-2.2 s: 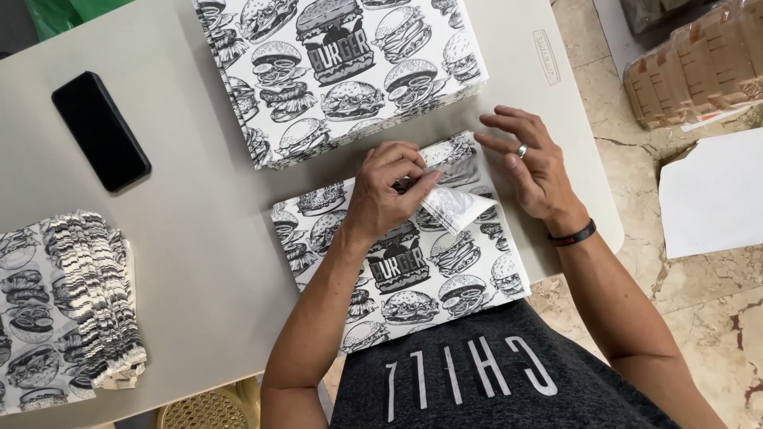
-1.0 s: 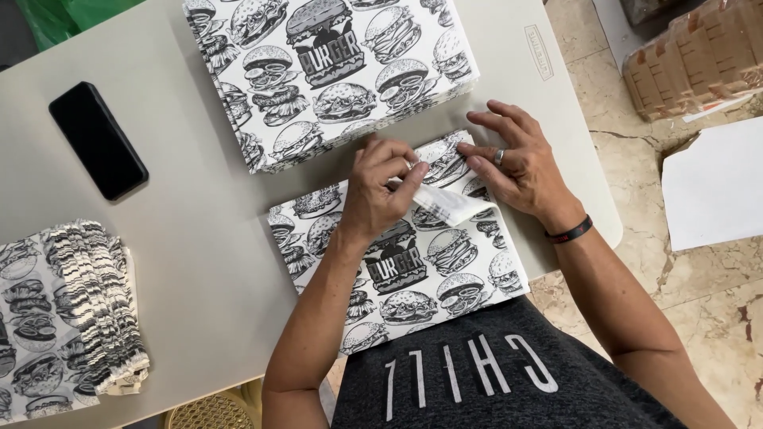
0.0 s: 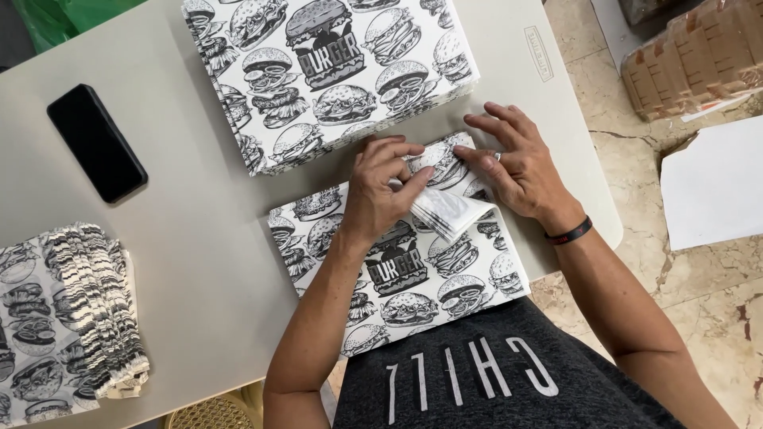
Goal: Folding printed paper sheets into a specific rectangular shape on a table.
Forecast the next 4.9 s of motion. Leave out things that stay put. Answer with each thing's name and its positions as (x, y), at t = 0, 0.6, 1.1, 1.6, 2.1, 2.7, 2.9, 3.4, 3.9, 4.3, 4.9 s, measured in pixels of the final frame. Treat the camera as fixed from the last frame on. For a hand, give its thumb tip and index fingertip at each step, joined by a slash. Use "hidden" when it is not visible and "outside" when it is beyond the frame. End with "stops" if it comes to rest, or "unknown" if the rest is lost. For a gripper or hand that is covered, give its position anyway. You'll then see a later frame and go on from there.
left hand: (431, 170)/(408, 190) (428, 167)/(409, 196) (432, 168)/(403, 191) (432, 167)/(408, 190) (433, 171)/(407, 190) (427, 170)/(423, 155) (421, 169)/(413, 187) (429, 166)/(405, 188) (428, 172)/(406, 189) (429, 174)/(407, 191) (408, 182)/(415, 192)
right hand: (480, 159)/(456, 151) (488, 154)/(462, 149) (476, 170)/(451, 150) (482, 159)/(458, 151) (476, 165)/(470, 128) (462, 194)/(453, 204) (485, 172)/(463, 161) (477, 167)/(450, 157) (465, 169)/(464, 167) (464, 170)/(463, 171) (479, 164)/(462, 154)

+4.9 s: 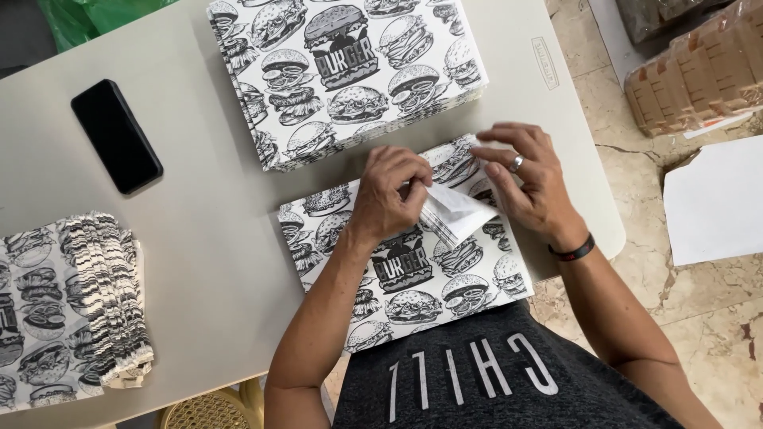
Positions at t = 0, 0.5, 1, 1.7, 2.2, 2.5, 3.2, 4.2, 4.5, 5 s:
bunch of burger-print paper sheets: (404, 247) (405, 243) (405, 244) (406, 248) (409, 258) (386, 268) (411, 252) (336, 38) (343, 45) (343, 50)
left hand: (418, 181)/(425, 190) (434, 179)/(423, 196) (436, 173)/(418, 189) (428, 181)/(449, 160) (344, 222)/(312, 185) (291, 277)/(252, 254) (267, 334)/(265, 319) (231, 78)/(238, 63) (246, 92)/(242, 100) (246, 104)/(245, 85)
right hand: (490, 162)/(472, 153) (489, 166)/(459, 156) (481, 176)/(476, 132) (481, 184)/(463, 167) (482, 205)/(469, 199) (456, 206)/(445, 203) (553, 231)/(549, 223) outside outside outside

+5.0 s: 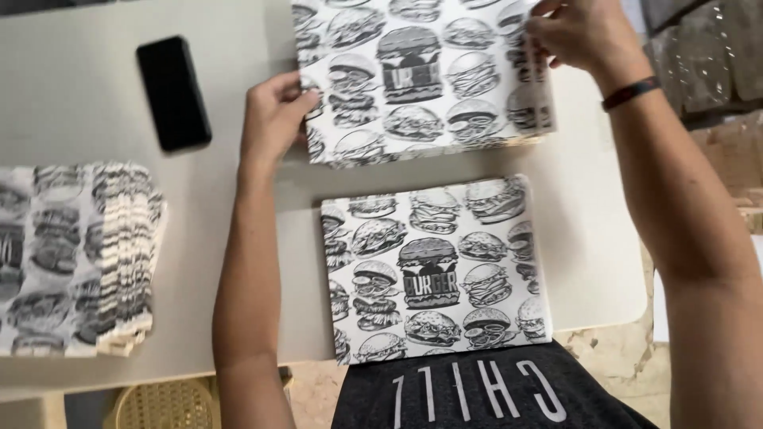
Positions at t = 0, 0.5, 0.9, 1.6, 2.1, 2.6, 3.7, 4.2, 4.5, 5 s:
bunch of burger-print paper sheets: (417, 66) (414, 70) (416, 72) (415, 72) (418, 72) (426, 73) (424, 73) (432, 84) stops
left hand: (315, 94)/(316, 75) (316, 95)/(307, 72) (343, 124)/(292, 71) (359, 166)/(309, 100) (354, 168)/(325, 103) (353, 166)/(329, 105) (353, 166)/(330, 107) (319, 188)/(328, 183) (288, 192)/(286, 182) (395, 218)/(416, 192)
right hand: (537, 28)/(529, 29) (540, 35)/(530, 21) (524, 34)/(528, 39) (531, 43)/(531, 43) (539, 37)/(554, 43) (533, 148)/(547, 105) (534, 138)/(537, 120) (573, 144)/(572, 132) (576, 148)/(572, 140) (548, 188)/(552, 168)

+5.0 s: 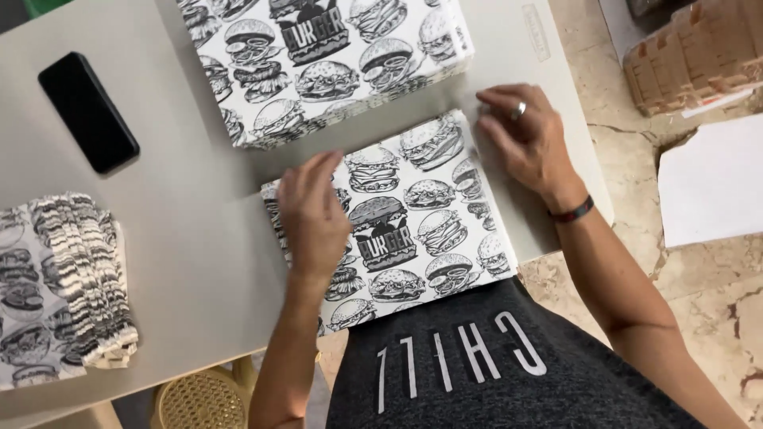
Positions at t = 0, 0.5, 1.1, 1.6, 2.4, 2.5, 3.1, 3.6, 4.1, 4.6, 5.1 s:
left hand: (326, 185)/(338, 153) (419, 153)/(411, 131) (413, 177)/(414, 168) (418, 155)/(403, 170) (413, 150)/(395, 167) (414, 151)/(396, 168) (396, 159)/(406, 172) (389, 175)/(390, 170) (388, 172)/(393, 164) (415, 181)/(391, 179) (411, 169)/(398, 176)
right hand: (480, 118)/(480, 96) (447, 171)/(447, 132) (489, 136)/(453, 120) (461, 153)/(434, 131) (467, 139)/(445, 123) (465, 141)/(442, 126) (457, 123)/(451, 97) (441, 134)/(458, 140) (444, 131)/(450, 131) (456, 157)/(449, 140) (467, 159)/(440, 147)

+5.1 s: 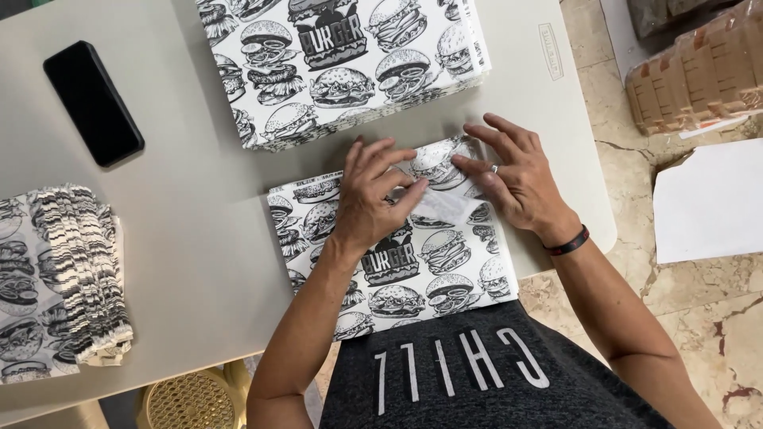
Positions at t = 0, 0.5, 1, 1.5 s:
right hand: (483, 176)/(455, 161) (496, 161)/(464, 152) (499, 168)/(462, 144) (509, 169)/(474, 146)

